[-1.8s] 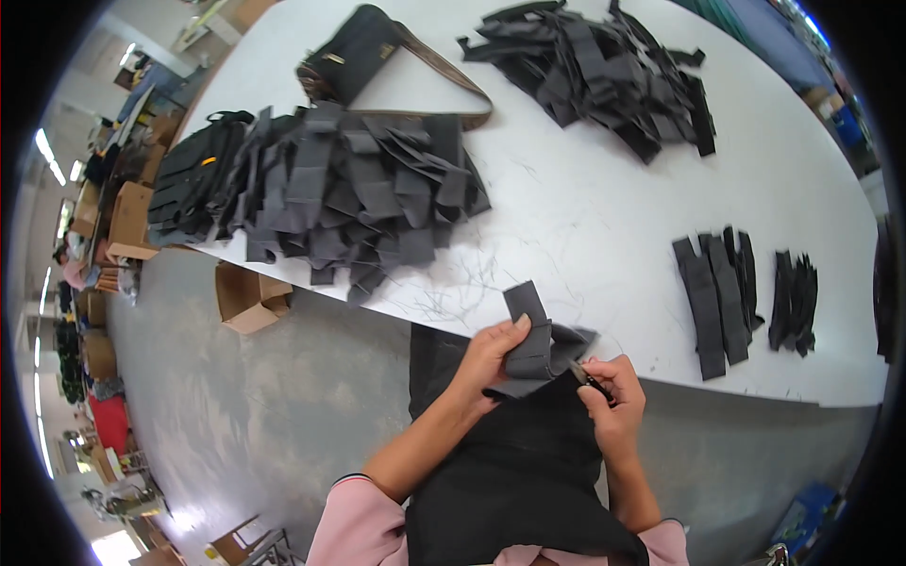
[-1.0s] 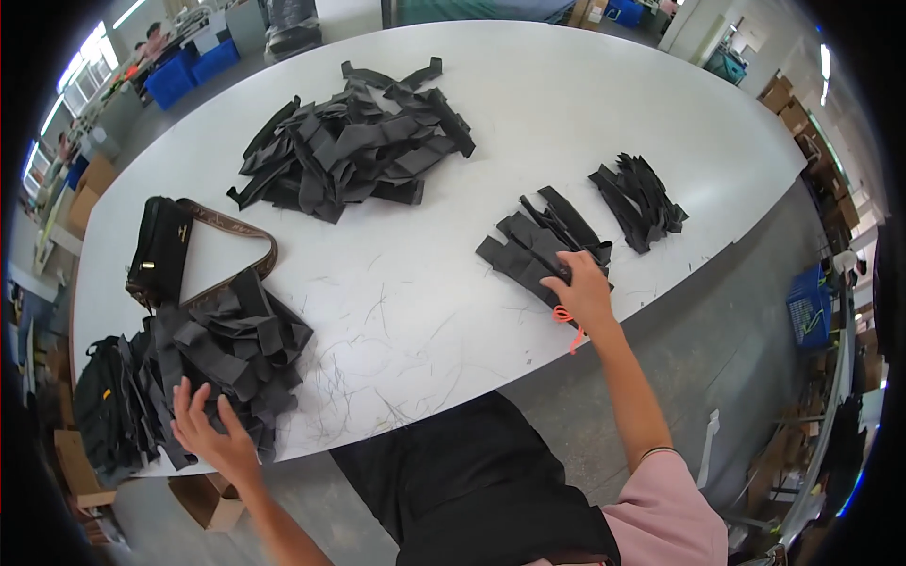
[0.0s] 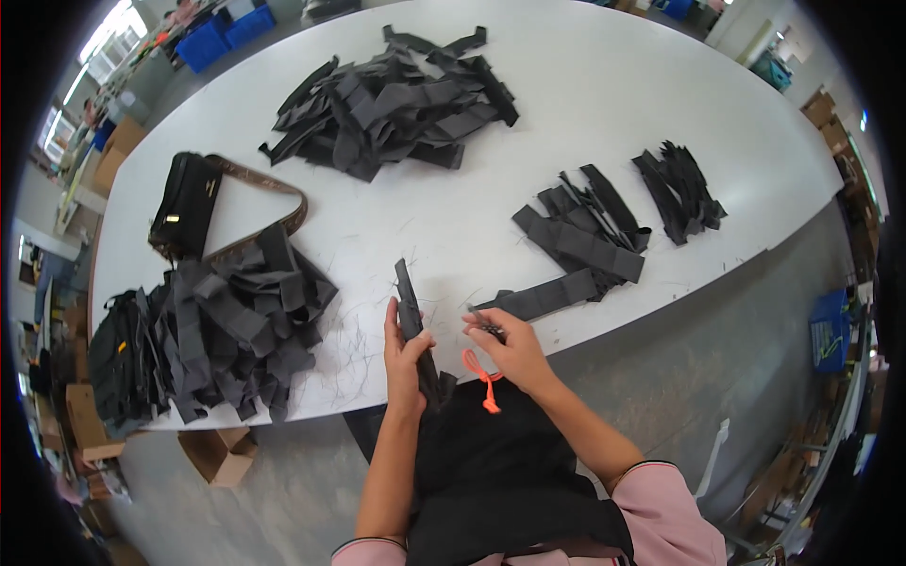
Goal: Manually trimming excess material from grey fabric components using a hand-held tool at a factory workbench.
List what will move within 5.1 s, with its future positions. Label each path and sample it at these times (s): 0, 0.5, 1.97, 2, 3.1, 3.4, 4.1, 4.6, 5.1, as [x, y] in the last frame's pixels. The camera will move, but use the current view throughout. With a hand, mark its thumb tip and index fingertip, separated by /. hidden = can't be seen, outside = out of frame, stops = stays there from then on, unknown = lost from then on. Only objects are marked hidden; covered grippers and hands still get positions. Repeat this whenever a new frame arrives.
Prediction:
thread snips with orange loop: [488, 325] [453, 358] hidden hidden [446, 431] [466, 414] [474, 457] [450, 420] [454, 420]
grey fabric strip: [416, 333] [419, 361] [434, 423] [434, 423] [420, 456] [421, 445] [432, 425] [425, 446] [423, 446]
left hand: [432, 337]/[397, 299] [444, 397]/[413, 341] [409, 375]/[437, 395] [409, 375]/[437, 396] [418, 386]/[446, 415] [416, 385]/[445, 410] [415, 378]/[438, 395] [417, 384]/[444, 406] [418, 385]/[443, 409]
right hand: [472, 334]/[468, 319] [434, 374]/[431, 344] [471, 406]/[454, 393] [471, 407]/[455, 394] [465, 429]/[449, 421] [470, 424]/[447, 409] [475, 435]/[458, 428] [470, 424]/[452, 410] [474, 424]/[457, 411]

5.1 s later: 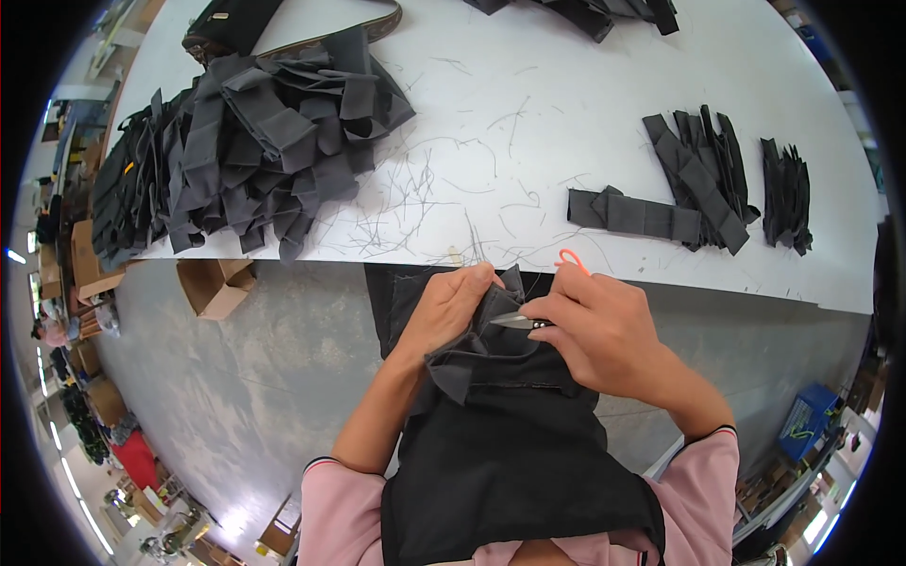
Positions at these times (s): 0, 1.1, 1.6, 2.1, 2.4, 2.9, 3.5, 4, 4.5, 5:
thread snips with orange loop: [525, 321] [555, 290] [551, 299] [550, 301] [560, 293] [543, 278] [558, 307] [539, 306] stops
grey fabric strip: [476, 344] [488, 260] [497, 259] [506, 262] [496, 258] [500, 259] [494, 263] stops
left hand: [487, 260]/[501, 298] [504, 312]/[495, 262] [508, 308]/[500, 262] [514, 322]/[514, 269] [512, 311]/[506, 260] [514, 309]/[490, 245] [516, 309]/[499, 266] [515, 314]/[479, 249] [513, 318]/[477, 249] [514, 317]/[488, 257]
right hand: [544, 333]/[537, 312] [548, 312]/[547, 277] [564, 313]/[562, 290] [568, 308]/[563, 290] [562, 310]/[556, 284] [532, 291]/[537, 284] [559, 319]/[566, 297] [551, 320]/[551, 299] stops

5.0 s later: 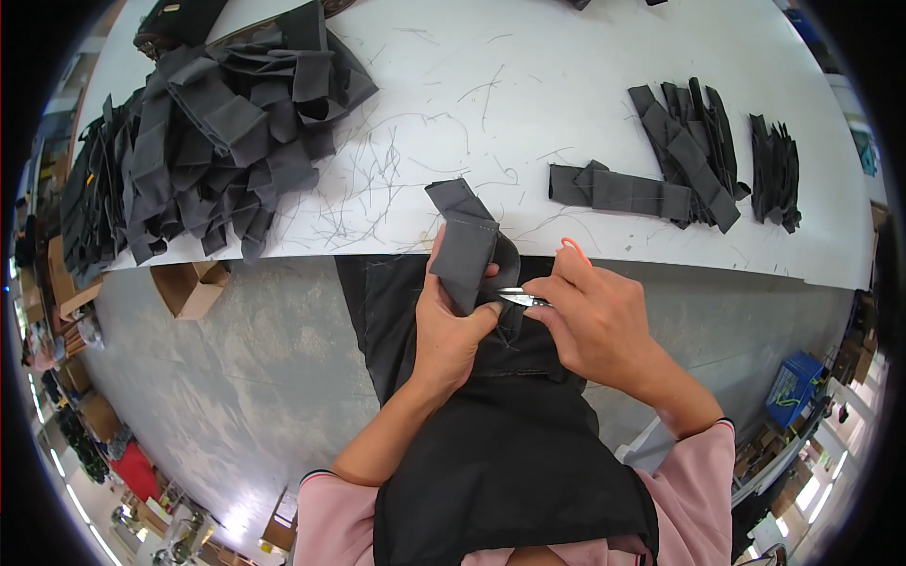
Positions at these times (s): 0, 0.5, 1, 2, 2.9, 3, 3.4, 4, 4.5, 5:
thread snips with orange loop: [524, 299] [540, 296] [497, 271] [494, 323] [490, 331] [518, 327] [494, 302] [496, 306] [527, 298] [517, 299]
grey fabric strip: [467, 256] [467, 254] [432, 228] [443, 237] [443, 235] [441, 234] [445, 236] [444, 237] [445, 236] [447, 244]
left hand: [496, 307]/[464, 243] [496, 307]/[449, 230] [462, 260]/[450, 214] [398, 222]/[457, 196] [403, 230]/[456, 200] [408, 237]/[465, 206] [421, 249]/[483, 219] [419, 247]/[482, 215] [418, 242]/[460, 217] [419, 243]/[463, 229]
right hand: [538, 313]/[541, 293] [546, 307]/[548, 286] [489, 296]/[504, 260] [512, 337]/[500, 312] [511, 347]/[502, 321] [523, 336]/[519, 309] [498, 312]/[498, 289] [498, 316]/[504, 291] [525, 308]/[533, 285] [520, 304]/[523, 284]

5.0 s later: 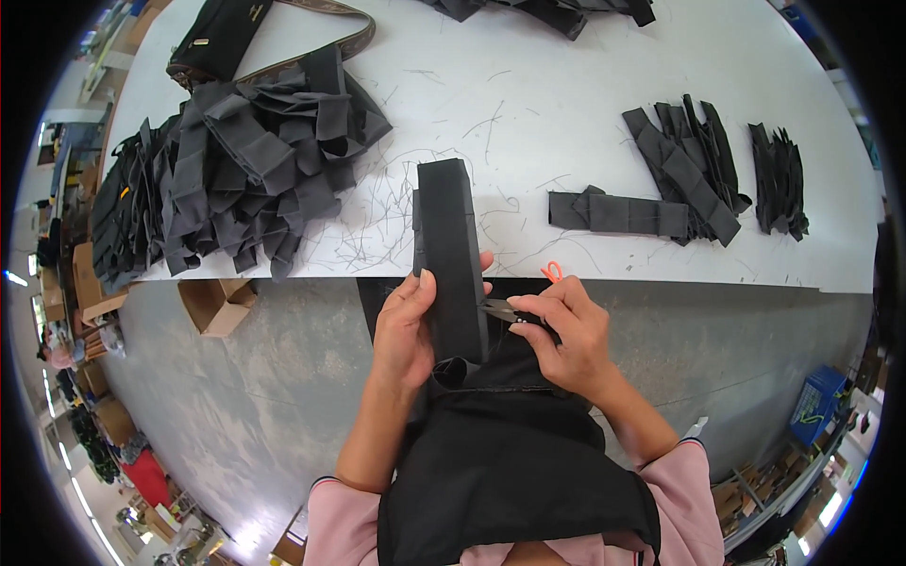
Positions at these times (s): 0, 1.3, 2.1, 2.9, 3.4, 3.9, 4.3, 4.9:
thread snips with orange loop: [515, 316] [460, 343] [482, 342] [512, 281] [525, 288] [501, 292] [516, 277] [554, 250]
grey fabric strip: [452, 266] [442, 286] [441, 285] [454, 291] [460, 298] [475, 302] [479, 305] [484, 309]
left hand: [426, 265]/[466, 252] [448, 287]/[487, 252] [443, 280]/[482, 252] [456, 284]/[465, 270] [479, 306]/[474, 279] [494, 322]/[480, 270] [499, 329]/[485, 271] [468, 268]/[502, 232]
right hand: [520, 320]/[520, 301] [467, 349]/[465, 330] [474, 350]/[479, 330] [521, 292]/[517, 266] [524, 296]/[526, 274] [506, 301]/[505, 276] [507, 286]/[519, 256] [547, 258]/[557, 234]

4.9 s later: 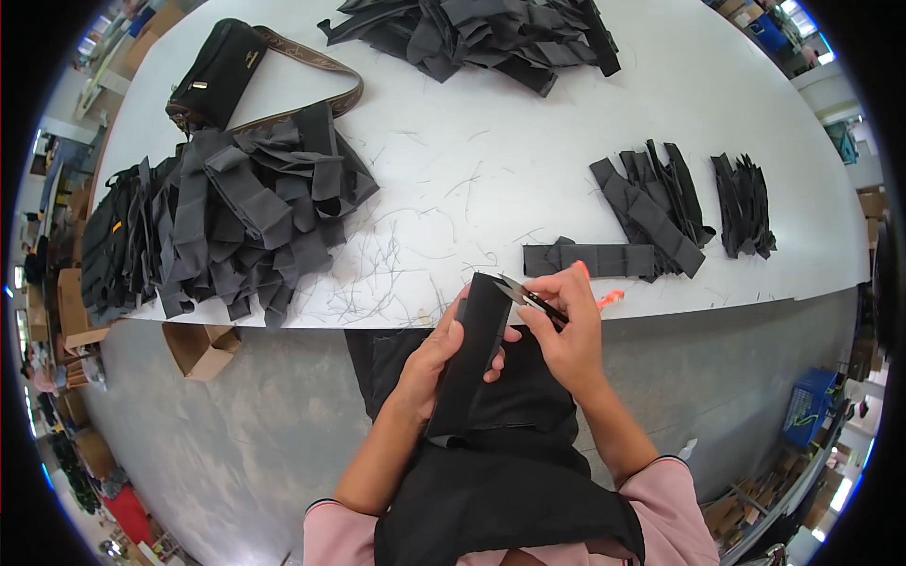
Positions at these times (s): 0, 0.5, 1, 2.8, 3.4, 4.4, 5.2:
thread snips with orange loop: [529, 299] [526, 300] [534, 300] [496, 340] [484, 346] [497, 345] [494, 329]
grey fabric strip: [469, 355] [467, 359] [454, 317] [466, 350] [468, 355] [470, 361] [464, 355]
left hand: [453, 320]/[482, 285] [466, 328]/[483, 294] [474, 339]/[477, 295] [483, 352]/[476, 320] [489, 358]/[480, 322] [490, 367]/[483, 337] [472, 358]/[477, 346]
right hand: [523, 306]/[531, 284] [521, 305]/[523, 293] [529, 307]/[535, 293] [503, 348]/[504, 330] [492, 355]/[488, 331] [490, 356]/[495, 343] [484, 336]/[483, 314]

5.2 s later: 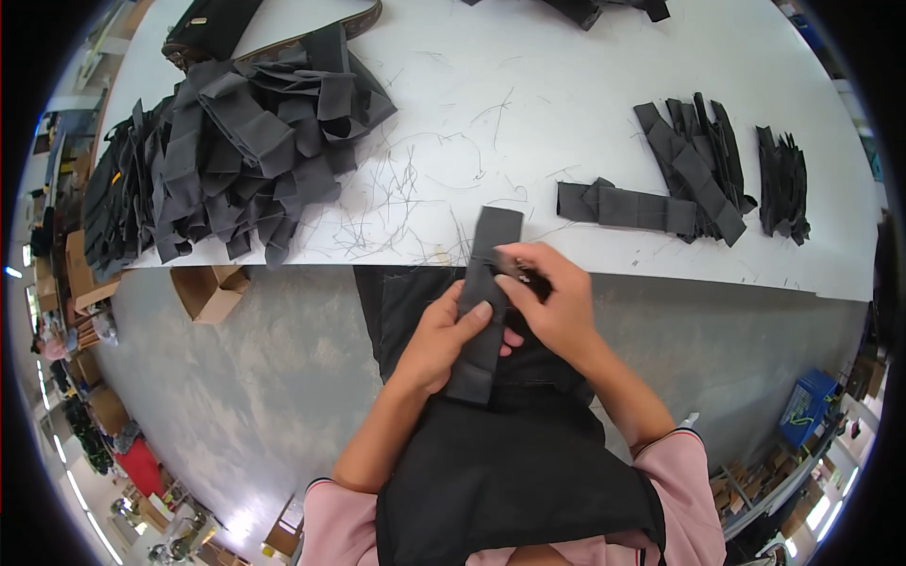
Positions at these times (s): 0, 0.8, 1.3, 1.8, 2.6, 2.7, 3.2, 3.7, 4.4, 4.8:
thread snips with orange loop: [521, 275] [536, 281] [533, 283] [537, 282] [552, 289] [546, 294] [512, 297] [512, 298] [501, 278] [518, 269]
left hand: [493, 306]/[499, 292] [482, 304]/[487, 276] [490, 312]/[494, 283] [488, 312]/[492, 281] [490, 315]/[493, 278] [493, 317]/[490, 273] [500, 329]/[491, 273] [497, 330]/[487, 274] [489, 320]/[483, 266] [485, 308]/[488, 265]
right hand: [509, 281]/[510, 257] [545, 293]/[549, 267] [546, 295]/[547, 273] [555, 298]/[553, 277] [553, 300]/[559, 278] [545, 300]/[550, 276] [530, 306]/[517, 276] [529, 312]/[518, 279] [532, 289]/[513, 261] [525, 275]/[517, 248]

